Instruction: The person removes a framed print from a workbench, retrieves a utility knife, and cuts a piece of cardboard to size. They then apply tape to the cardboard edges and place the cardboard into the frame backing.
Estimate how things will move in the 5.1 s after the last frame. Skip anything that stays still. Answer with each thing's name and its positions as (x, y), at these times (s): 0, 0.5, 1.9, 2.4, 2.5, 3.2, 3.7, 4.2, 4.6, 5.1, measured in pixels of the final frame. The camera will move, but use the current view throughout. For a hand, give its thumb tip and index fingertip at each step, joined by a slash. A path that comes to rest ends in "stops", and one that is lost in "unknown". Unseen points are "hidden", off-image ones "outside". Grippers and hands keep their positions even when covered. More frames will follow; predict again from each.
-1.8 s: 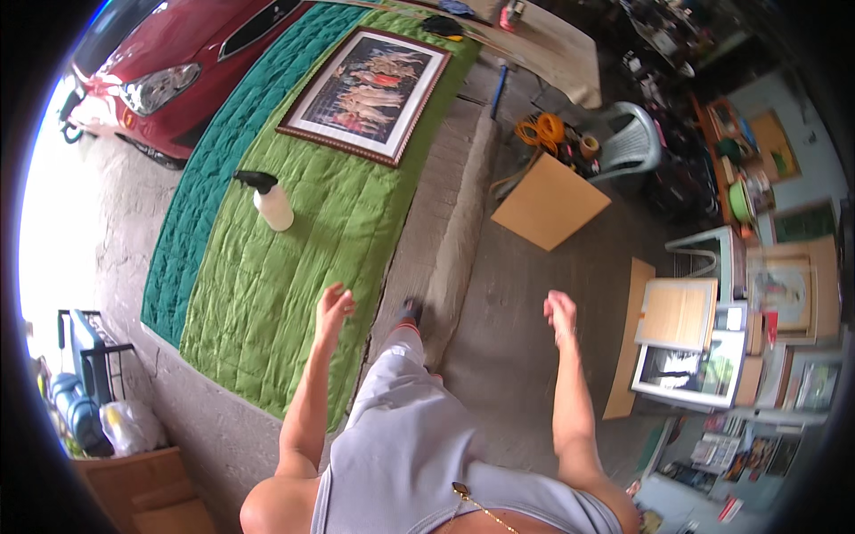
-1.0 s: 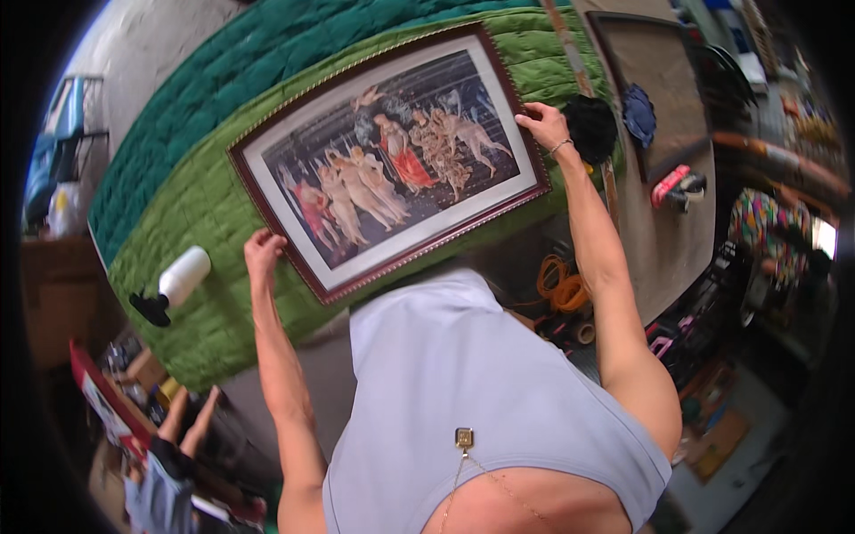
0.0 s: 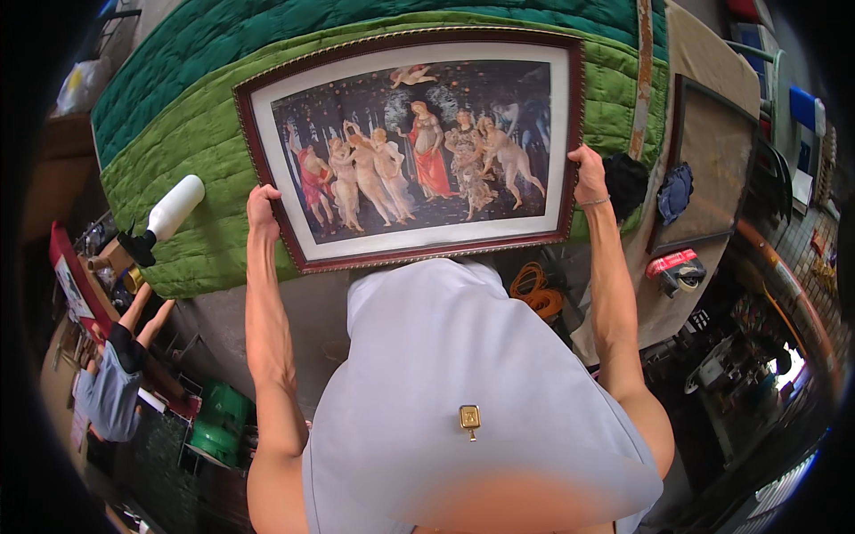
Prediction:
framed print with dark wooden frame and tan backing: (414, 147) (399, 108) (416, 161) (413, 158) (386, 170) stops
left hand: (274, 195)/(274, 181) (169, 147)/(183, 127) (273, 156)/(254, 127) (331, 183)/(298, 112) (337, 179)/(304, 122) (410, 178)/(371, 147) (232, 335)/(232, 320) (206, 381)/(206, 370) (189, 401)/(191, 400) (165, 396)/(167, 397)
right hand: (570, 154)/(569, 155) (703, 146)/(676, 107) (566, 127)/(578, 93) (405, 116)/(406, 73) (407, 115)/(410, 72) (418, 182)/(407, 156) (291, 240)/(295, 237) (190, 405)/(190, 401) (167, 372)/(168, 371) (151, 363)/(152, 362)

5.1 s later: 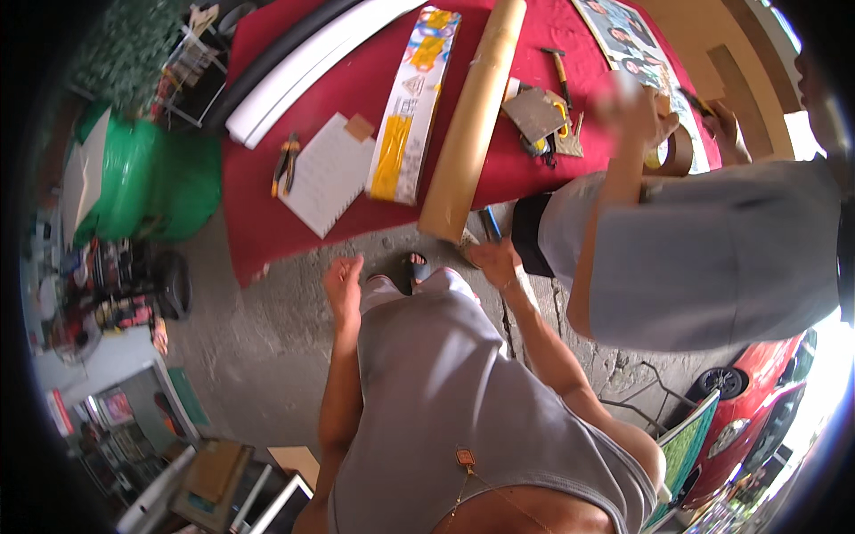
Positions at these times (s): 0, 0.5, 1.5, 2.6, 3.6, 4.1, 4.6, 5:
left hand: (358, 255)/(357, 267) (374, 168)/(368, 152) (529, 350)/(547, 331) (708, 266)/(710, 267) (684, 59)/(674, 51) outside outside outside
right hand: (472, 251)/(471, 253) (473, 300)/(474, 301) (478, 410)/(474, 410) (649, 371)/(644, 374) (692, 124)/(690, 126) outside outside outside

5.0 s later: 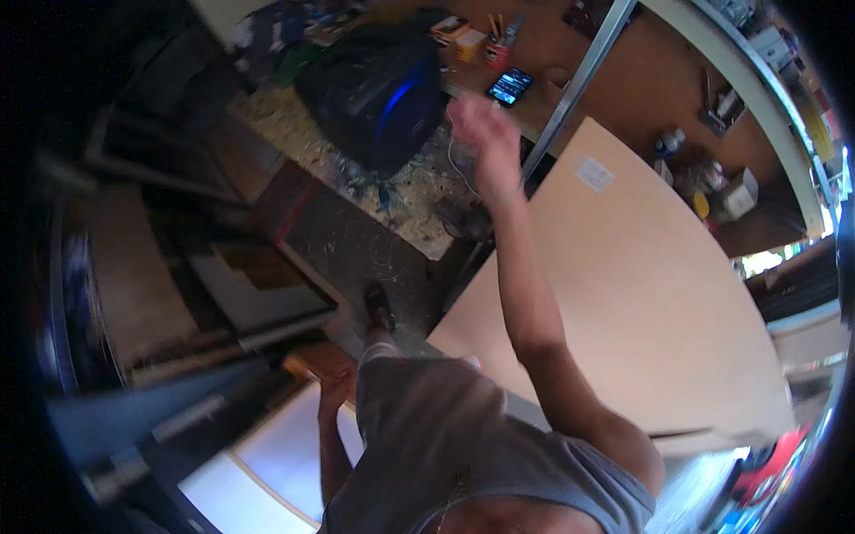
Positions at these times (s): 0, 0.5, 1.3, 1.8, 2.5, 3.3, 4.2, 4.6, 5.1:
dark red and metal staple gun: (594, 19) (623, 39) (486, 75) (328, 105) (385, 347) (338, 158) (401, 178) stops
left hand: (350, 373)/(346, 363) (247, 271)/(255, 272) (286, 77)/(326, 47) (307, 117)/(308, 109) (281, 445)/(311, 422) (331, 207)/(344, 181) (387, 198)/(400, 184) stops
right hand: (465, 114)/(458, 105) (616, 18)/(634, 18) (480, 19)/(504, 30) (289, 224)/(315, 233) (353, 386)/(364, 372) (480, 127)/(494, 122) (502, 101)/(532, 99) (491, 110)/(536, 93) (489, 108)/(522, 101)

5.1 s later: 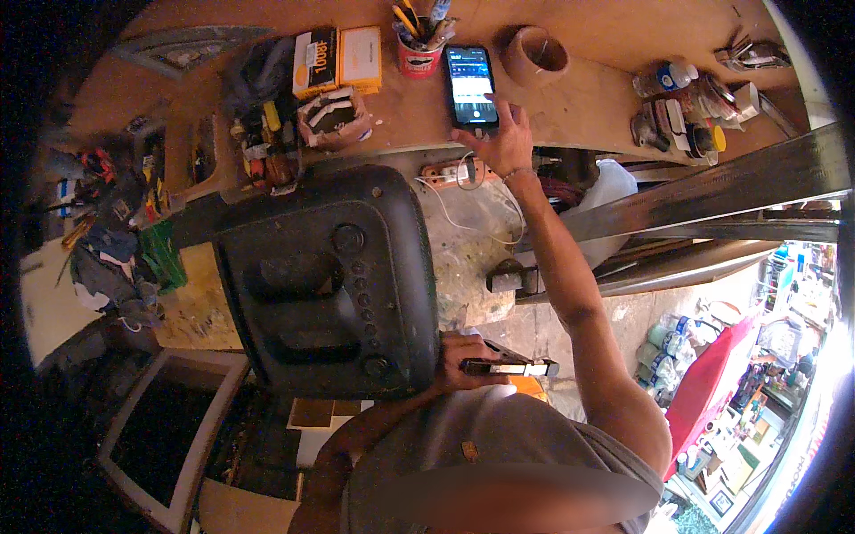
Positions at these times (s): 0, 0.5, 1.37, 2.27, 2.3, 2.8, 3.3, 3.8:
dark red and metal staple gun: (508, 366) (505, 366) (506, 371) (653, 433) (658, 430) (727, 370) (761, 328) (783, 286)
left hand: (503, 381)/(499, 356) (500, 379)/(494, 356) (502, 384)/(494, 362) (641, 430)/(649, 415) (645, 428)/(652, 414) (720, 370)/(722, 359) (759, 325)/(759, 317) (782, 284)/(781, 277)
right hand: (456, 135)/(488, 97) (456, 138)/(483, 111) (462, 152)/(501, 111) (657, 455)/(659, 439) (661, 455)/(663, 439) (731, 387)/(729, 376) (762, 336)/(762, 333) (785, 290)/(784, 290)

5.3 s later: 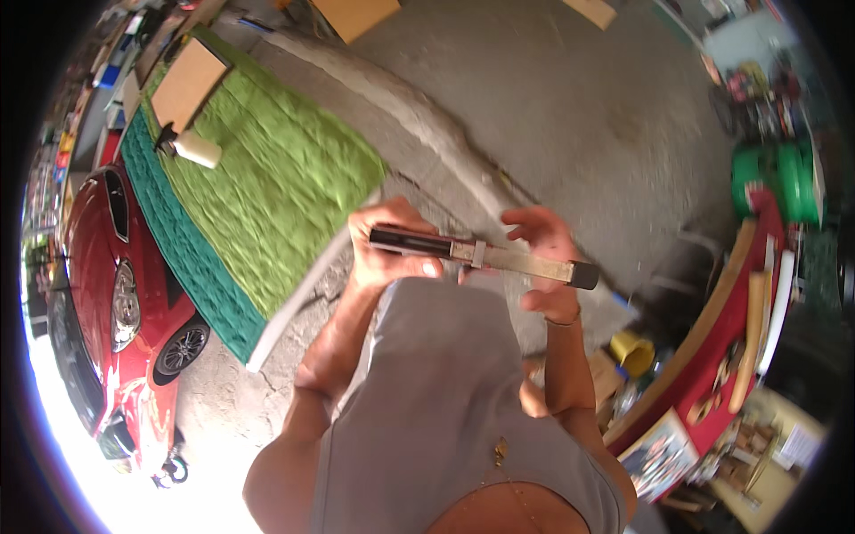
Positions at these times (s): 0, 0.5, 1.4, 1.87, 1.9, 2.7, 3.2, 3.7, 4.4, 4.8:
dark red and metal staple gun: (474, 254) outside outside outside outside outside outside outside outside outside
left hand: (438, 277)/(425, 233) outside outside outside outside outside outside outside outside outside
right hand: (519, 297)/(534, 208) outside outside outside outside outside outside outside outside outside

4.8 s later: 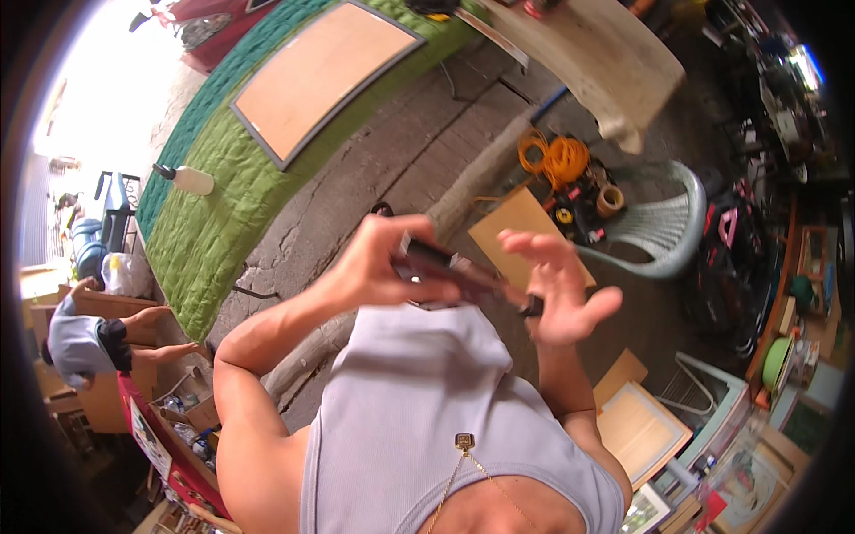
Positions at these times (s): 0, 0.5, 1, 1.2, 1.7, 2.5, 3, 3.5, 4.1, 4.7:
dark red and metal staple gun: (465, 275) (278, 104) (346, 45) (355, 52) (358, 56) (364, 34) (360, 33) (363, 29) stops
left hand: (450, 294)/(434, 259) (256, 110)/(272, 103) (336, 77)/(308, 67) (338, 87)/(311, 69) (320, 60)/(309, 55) (340, 33)/(326, 31) (349, 90)/(322, 73) (348, 116)/(349, 96) (351, 118)/(361, 102) (350, 120)/(362, 107)
right hand: (629, 309)/(534, 234) (282, 109)/(288, 103) (346, 61)/(353, 44) (355, 73)/(352, 51) (349, 79)/(353, 53) (361, 39)/(367, 35) (364, 40)/(368, 41) (364, 36)/(372, 39) stops

